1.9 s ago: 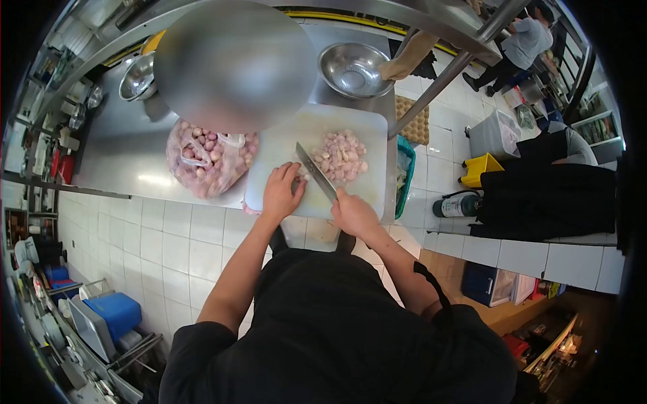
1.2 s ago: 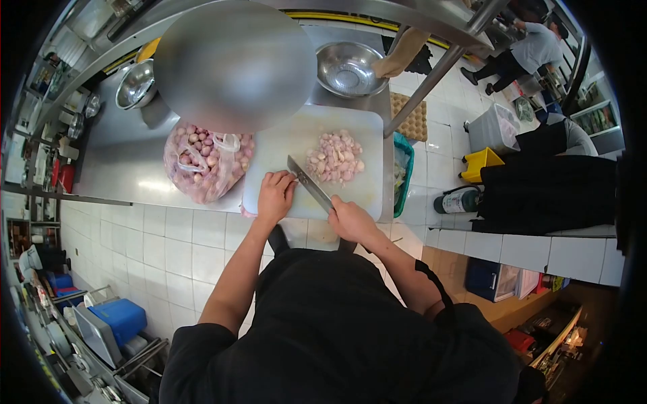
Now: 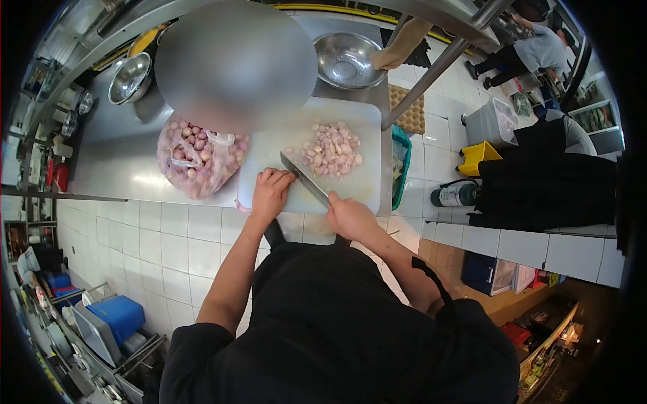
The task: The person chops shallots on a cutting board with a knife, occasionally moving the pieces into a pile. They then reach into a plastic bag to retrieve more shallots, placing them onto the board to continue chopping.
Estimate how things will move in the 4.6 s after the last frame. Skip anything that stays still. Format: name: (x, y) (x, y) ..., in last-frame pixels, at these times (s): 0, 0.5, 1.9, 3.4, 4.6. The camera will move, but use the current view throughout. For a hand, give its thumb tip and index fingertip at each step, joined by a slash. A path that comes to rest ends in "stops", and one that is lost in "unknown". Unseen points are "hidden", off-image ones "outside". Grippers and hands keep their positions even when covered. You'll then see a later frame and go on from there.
large kitchen knife: (306, 181) (297, 174) (317, 183) (317, 167) (310, 175)

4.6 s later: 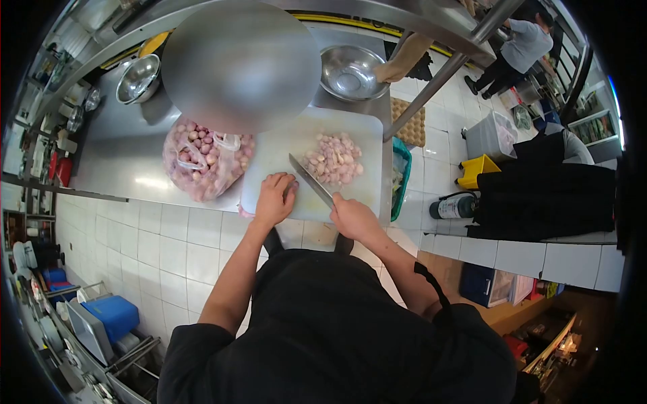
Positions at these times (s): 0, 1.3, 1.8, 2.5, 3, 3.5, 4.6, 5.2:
large kitchen knife: (312, 183) (305, 186) (307, 187) (300, 181) (322, 174) (301, 182) stops
peeled shallot: (294, 185) (295, 183) hidden hidden (282, 192) (294, 184) hidden hidden
left hand: (291, 187)/(294, 179) (289, 188)/(294, 180) (290, 186)/(294, 177) (290, 188)/(294, 180) (286, 197)/(281, 188) (293, 184)/(290, 178) (287, 188)/(290, 182) (286, 190)/(289, 184)
right hand: (335, 210)/(338, 203) (331, 211)/(333, 205) (334, 209)/(336, 203) (323, 205)/(328, 198) (336, 202)/(341, 198) (323, 209)/(327, 202) (325, 211)/(328, 204) (324, 215)/(328, 208)

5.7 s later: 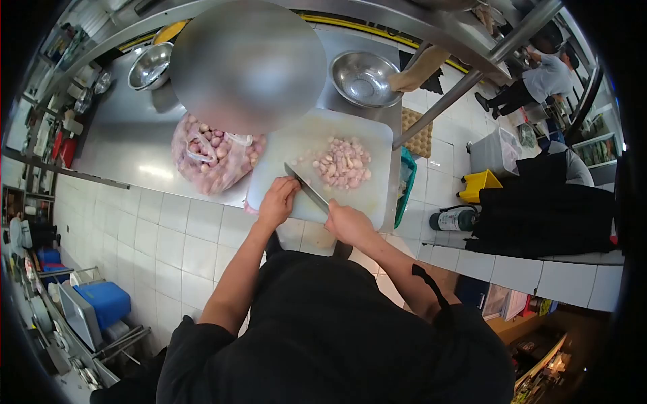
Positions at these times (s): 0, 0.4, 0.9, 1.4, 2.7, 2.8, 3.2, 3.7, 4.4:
large kitchen knife: (308, 190) (326, 185) (317, 188) (315, 185) (311, 186) (309, 182) (311, 183) (314, 186) (317, 179)
peeled shallot: hidden hidden hidden hidden hidden hidden hidden (281, 194) (296, 186)
left hand: (293, 187)/(296, 181) (297, 186)/(298, 179) (298, 183)/(301, 180) (296, 184)/(299, 181) (296, 186)/(301, 180) (295, 187)/(300, 181) (295, 187)/(299, 181) (280, 192)/(281, 187) (295, 184)/(296, 182)
right hand: (331, 215)/(336, 208) (344, 211)/(349, 206) (332, 214)/(337, 208) stops

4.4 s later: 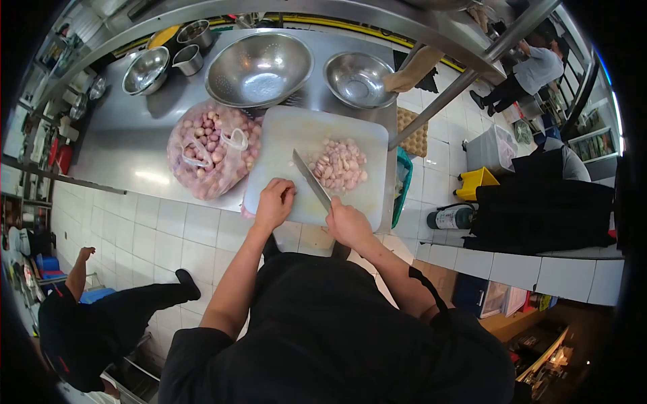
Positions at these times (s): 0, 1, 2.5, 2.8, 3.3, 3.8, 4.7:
large kitchen knife: (313, 182) (302, 188) (308, 191) (322, 182) (315, 190) (314, 194) (308, 186)

